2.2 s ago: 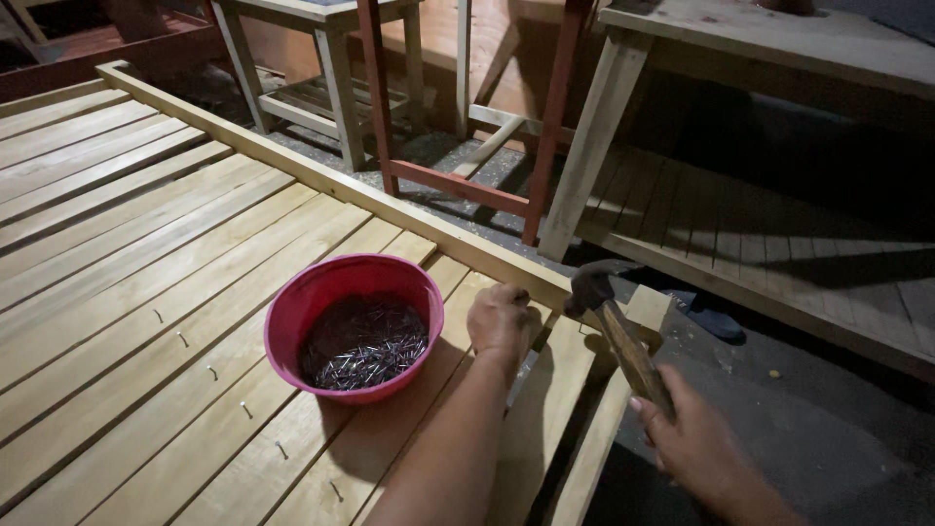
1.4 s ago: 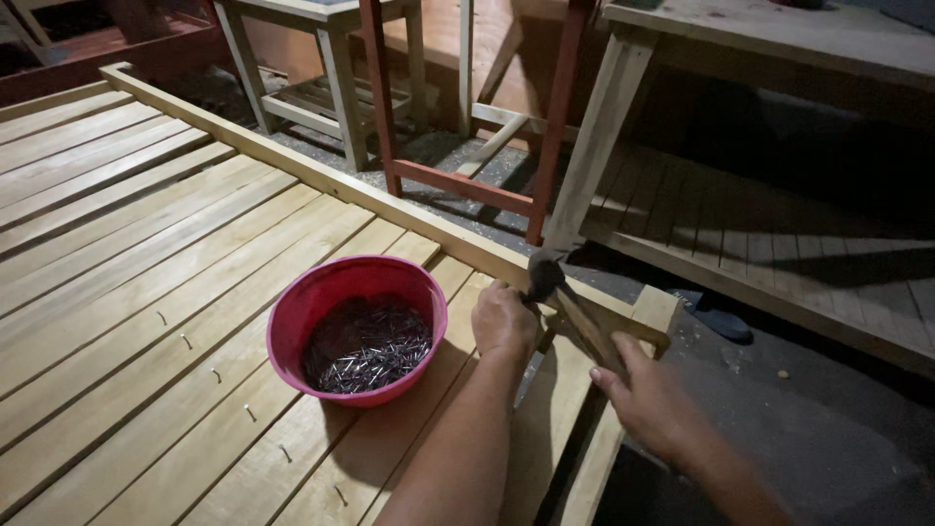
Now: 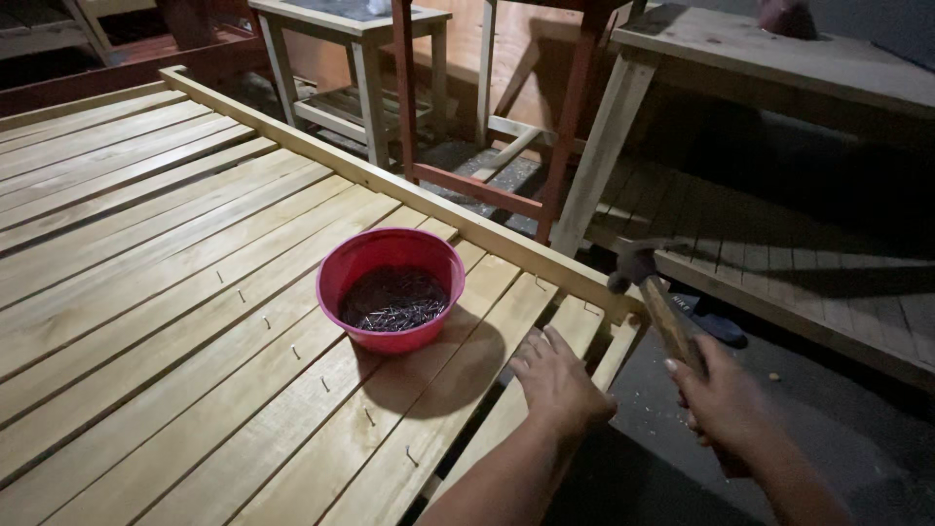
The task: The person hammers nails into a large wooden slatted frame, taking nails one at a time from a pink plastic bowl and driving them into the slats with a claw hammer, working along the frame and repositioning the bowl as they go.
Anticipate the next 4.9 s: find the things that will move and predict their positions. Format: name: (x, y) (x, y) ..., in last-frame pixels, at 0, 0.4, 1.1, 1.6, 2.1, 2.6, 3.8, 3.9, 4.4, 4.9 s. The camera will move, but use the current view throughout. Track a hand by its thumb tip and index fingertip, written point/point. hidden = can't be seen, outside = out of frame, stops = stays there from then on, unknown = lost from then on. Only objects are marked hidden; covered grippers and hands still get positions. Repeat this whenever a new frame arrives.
claw hammer with wooden handle: (662, 316) (655, 319) (655, 331) (637, 340) (551, 316) (495, 360) (495, 360) (495, 360) (495, 360) (504, 355)
pale wooden slat: (519, 409) (519, 403) (529, 406) (525, 405) (521, 415) (533, 412) (543, 412) (544, 412) (560, 414) (566, 410)
left hand: (606, 408)/(543, 328) (604, 408)/(536, 330) (605, 405)/(549, 359) (604, 401)/(537, 349) (619, 406)/(535, 347) (609, 410)/(529, 349) (607, 419)/(541, 366) (608, 422)/(539, 356) (615, 425)/(551, 365) (610, 436)/(552, 377)
right hand: (666, 363)/(690, 345) (659, 368)/(681, 348) (659, 376)/(677, 364) (654, 389)/(670, 377) (571, 327)/(561, 336) (585, 346)/(573, 337) (550, 362)/(551, 367) (550, 362)/(550, 366) (560, 360)/(552, 343) (495, 366)/(521, 373)

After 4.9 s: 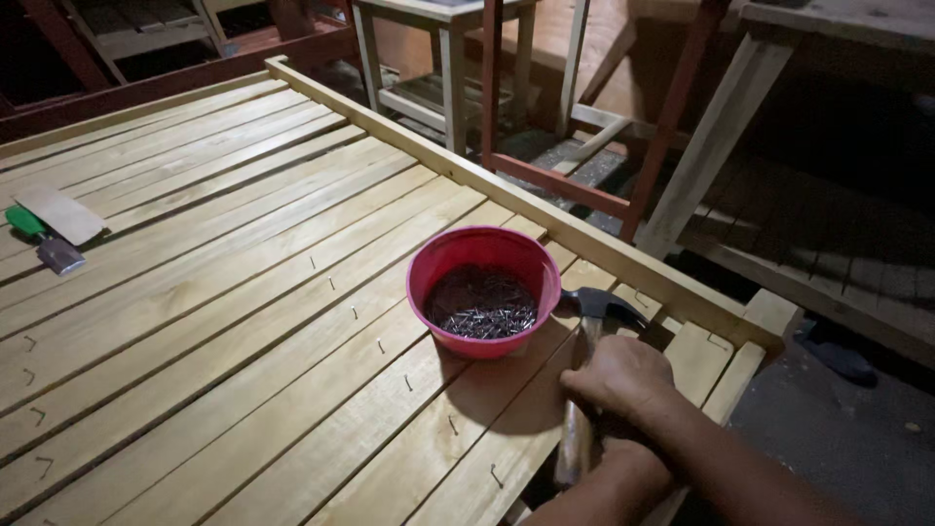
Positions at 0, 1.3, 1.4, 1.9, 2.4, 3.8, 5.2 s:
claw hammer with wooden handle: (584, 365) (584, 365) (584, 365) (584, 365) (591, 365) (782, 332) (784, 333)
left hand: (699, 468)/(632, 393) (715, 457)/(644, 386) (717, 458)/(645, 383) (728, 452)/(647, 370) (722, 462)/(644, 384) (730, 455)/(639, 378) (749, 461)/(654, 388)
right hand: (571, 375)/(598, 384) (657, 383)/(640, 366) (658, 382)/(647, 371) (661, 375)/(655, 377) (574, 376)/(609, 376) (794, 368)/(818, 374) (806, 357)/(831, 369)

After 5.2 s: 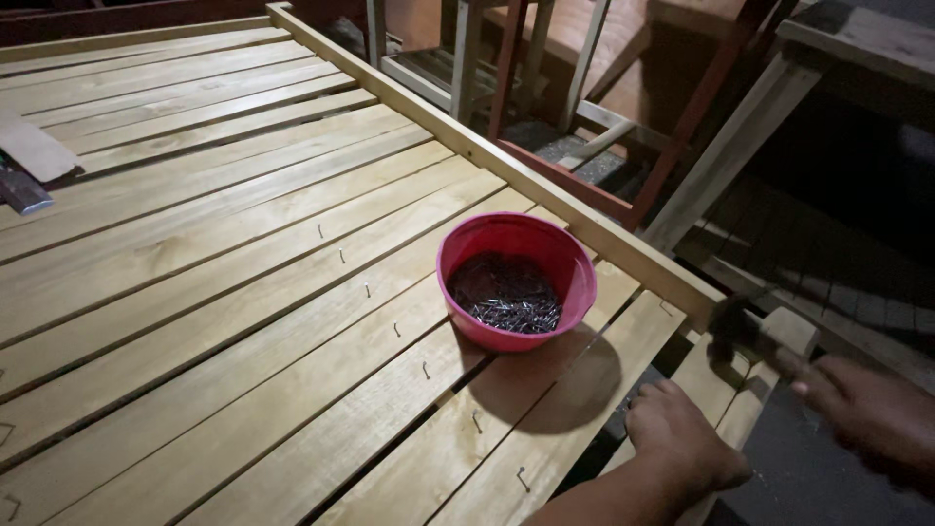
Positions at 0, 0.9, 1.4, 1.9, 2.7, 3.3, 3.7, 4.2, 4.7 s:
claw hammer with wooden handle: (771, 351) (771, 343) (769, 349) (782, 376) (677, 361) (688, 363) (690, 367) (696, 358) (749, 354)
pale wooden slat: (654, 438) (652, 431) (642, 426) (623, 434) stops
left hand: (736, 471)/(647, 393) (724, 469)/(637, 392) (737, 457)/(634, 368) (574, 275)/(584, 269) (507, 277)/(504, 268) (495, 267)/(502, 258) (497, 280)/(496, 265) (553, 247)/(552, 241) (530, 229)/(529, 222)
right hand: (792, 376)/(812, 389) (779, 368)/(781, 389) (778, 378)/(777, 396) (789, 379)/(775, 393) (686, 381)/(679, 396) (698, 377)/(688, 405) (694, 375)/(688, 405) (709, 382)/(698, 402) (754, 374)/(747, 390)

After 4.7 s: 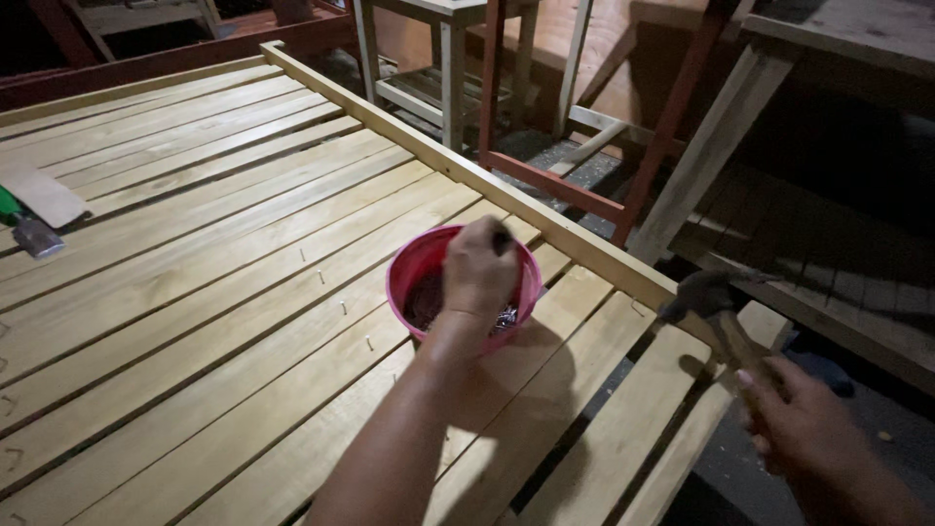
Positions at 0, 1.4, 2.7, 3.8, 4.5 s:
claw hammer with wooden handle: (738, 348) (742, 367) (717, 378) (719, 372) (753, 366)
small steel nail: hidden hidden (468, 273) (586, 298) (673, 336)
left hand: (508, 239)/(507, 231) (574, 253)/(581, 248) (456, 267)/(465, 261) (585, 303)/(592, 286) (671, 335)/(668, 327)
right hand: (741, 368)/(738, 385) (743, 393)/(751, 410) (727, 405)/(741, 413) (725, 400)/(738, 414) (756, 393)/(765, 403)

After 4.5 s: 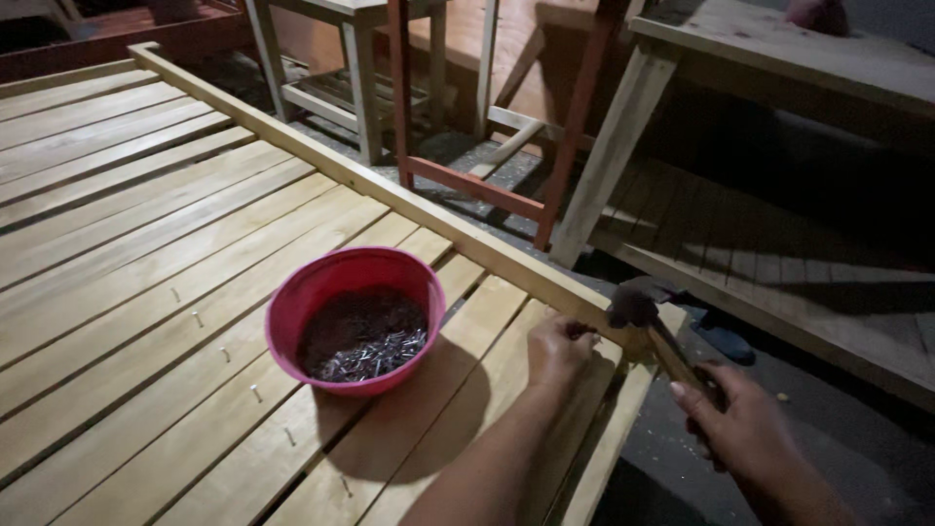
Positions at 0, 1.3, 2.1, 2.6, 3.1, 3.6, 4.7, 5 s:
claw hammer with wooden handle: (669, 355) (656, 364) (657, 357) (669, 344) (680, 346) (599, 375) (532, 403) (532, 403)
pale wooden slat: (567, 431) (567, 431) (567, 431) (531, 440) (546, 433) (525, 447) (554, 434) (569, 439)
small steel nail: (596, 333) (600, 342) (607, 346) (612, 353) stops
left hand: (596, 332)/(592, 323) (587, 341)/(584, 333) (581, 326)/(594, 323) (643, 448)/(544, 362) (618, 427)/(553, 370) (614, 412)/(566, 374) (607, 446)/(564, 393) (624, 461)/(577, 410)
right hand: (673, 381)/(683, 389) (668, 397)/(679, 406) (667, 385)/(681, 397) (674, 371)/(687, 382) (683, 375)/(696, 380) (585, 339)/(574, 365) (571, 398)/(543, 375) (571, 413)/(549, 394)

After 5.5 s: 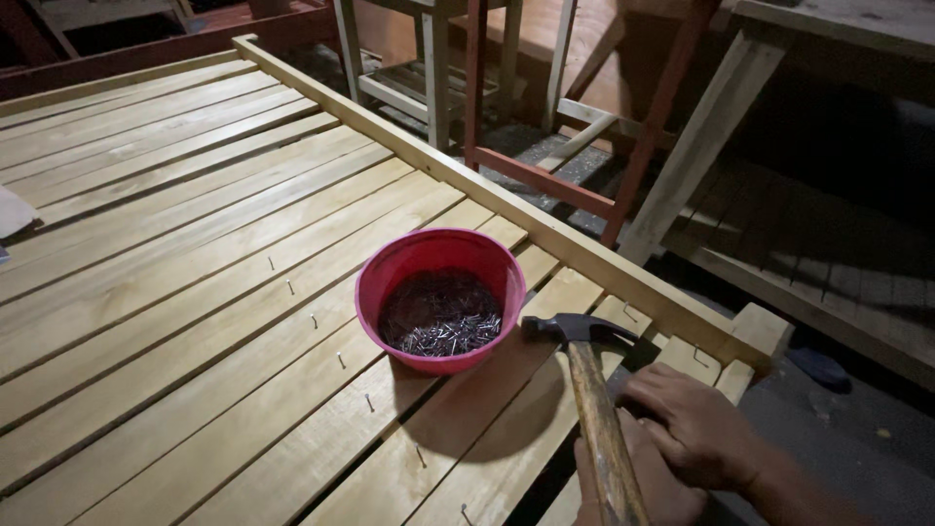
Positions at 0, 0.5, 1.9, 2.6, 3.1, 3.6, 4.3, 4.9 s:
claw hammer with wooden handle: (595, 402) (595, 402) (769, 339) (782, 286) (767, 293) (777, 246) (753, 341) (766, 356)
pale wooden slat: (638, 441) (649, 440) (644, 425) (645, 425) (645, 422) (645, 425) stops
left hand: (694, 481)/(644, 417) (705, 481)/(654, 414) (692, 476)/(616, 415) stops
right hand: (647, 427)/(620, 400) (640, 425)/(620, 404) (767, 363)/(786, 369) (767, 312)/(780, 335) (753, 319)/(768, 334) (755, 272)/(780, 282) (751, 345)/(774, 357) (762, 363)/(777, 379)

